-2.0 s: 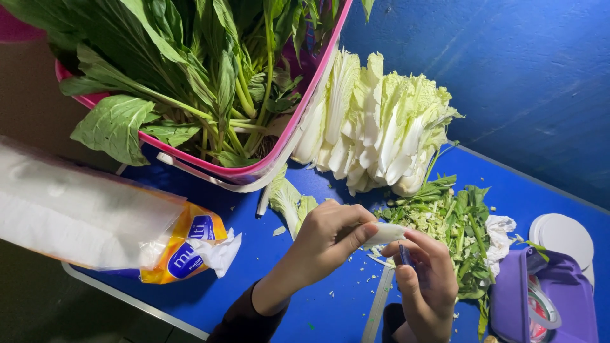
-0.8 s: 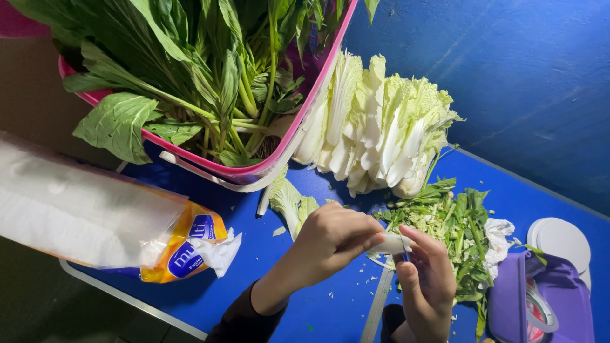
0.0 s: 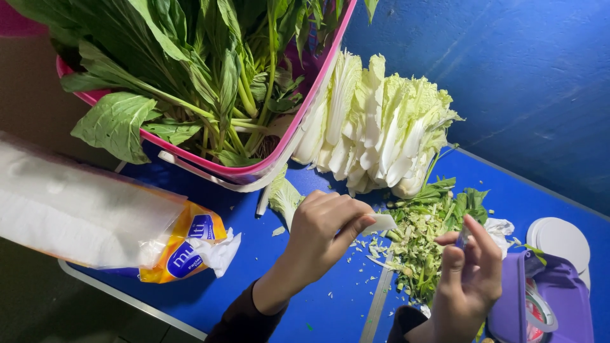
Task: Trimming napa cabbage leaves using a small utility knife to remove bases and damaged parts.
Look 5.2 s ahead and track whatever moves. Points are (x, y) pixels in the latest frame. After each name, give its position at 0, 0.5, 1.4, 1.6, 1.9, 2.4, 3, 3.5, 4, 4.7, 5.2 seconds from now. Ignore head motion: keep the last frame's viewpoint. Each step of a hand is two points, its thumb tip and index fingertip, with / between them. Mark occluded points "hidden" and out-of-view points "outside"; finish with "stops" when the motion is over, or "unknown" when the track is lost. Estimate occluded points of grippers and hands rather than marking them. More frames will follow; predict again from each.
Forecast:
small blue utility knife: (462, 238) (441, 253) (410, 256) (414, 256) (413, 254) (414, 253) (409, 251) (416, 244) (421, 258) (473, 290) (490, 311)
small napa cabbage leaf with white stem: (380, 223) (384, 220) (388, 232) (394, 240) (393, 240) (393, 240) (385, 236) (387, 232) (382, 240) (424, 152) hidden
left hand: (373, 218)/(369, 219) (377, 217)/(374, 212) (379, 228)/(378, 228) (386, 232)/(385, 234) (388, 233)/(385, 234) (387, 232)/(384, 233) (375, 228)/(374, 231) (379, 226)/(376, 230) (373, 222)/(376, 227) (406, 169)/(414, 170) (348, 199)/(346, 183)
right hand: (455, 247)/(471, 220) (439, 262)/(472, 218) (404, 267)/(409, 228) (407, 266)/(411, 228) (405, 267)/(408, 228) (407, 267)/(415, 227) (401, 262)/(421, 222) (415, 244)/(507, 228) (437, 254)/(464, 211) (495, 294)/(495, 248) (518, 316)/(510, 267)

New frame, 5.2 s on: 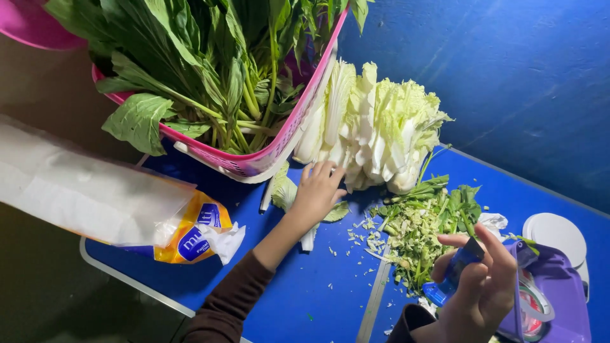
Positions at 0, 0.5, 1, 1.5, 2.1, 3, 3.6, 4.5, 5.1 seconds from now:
small blue utility knife: (458, 267) (461, 272) (428, 237) (420, 229) (419, 230) (411, 228) (405, 225) (439, 240) (441, 234)
small pale green napa cabbage leaf: (334, 212) (378, 204) (399, 200) (380, 175) (383, 179) (384, 176) (370, 161) (399, 128) hidden
left hand: (344, 192)/(342, 176) (356, 213)/(352, 203) (378, 206)/(371, 210) (368, 195)/(366, 188) (368, 193)/(375, 168) (361, 192)/(364, 190) (363, 195)/(354, 190) (399, 141)/(397, 136) (299, 212)/(291, 190)
right hand: (479, 266)/(476, 230) (476, 273)/(473, 238) (424, 242)/(436, 210) (417, 236)/(429, 204) (418, 238)/(427, 204) (408, 235)/(414, 202) (403, 232)/(408, 202) (439, 250)/(441, 217) (441, 246)/(444, 214)

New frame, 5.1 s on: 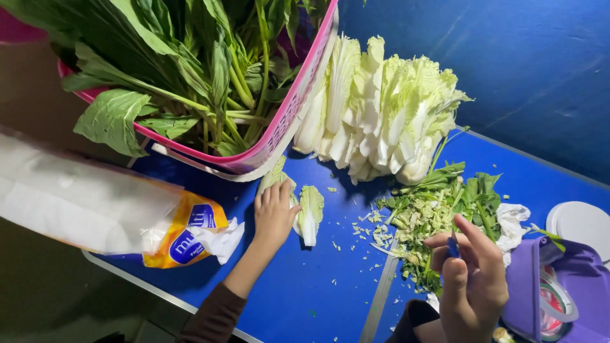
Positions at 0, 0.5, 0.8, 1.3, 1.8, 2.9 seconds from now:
small blue utility knife: (454, 248) (451, 245) (454, 243) (440, 237) (432, 235) (435, 232)
small pale green napa cabbage leaf: (310, 213) (312, 211) (324, 201) (392, 191) (343, 192) (362, 191)
left hand: (300, 206)/(291, 183) (321, 226)/(303, 201) (311, 213)/(318, 191) (365, 192)/(364, 165) (316, 156)/(376, 186) (363, 182)/(363, 170)
right hand: (453, 263)/(458, 223) (451, 261)/(456, 221) (454, 261)/(458, 221) (440, 250)/(446, 213) (433, 248)/(436, 208) (435, 245)/(439, 206)

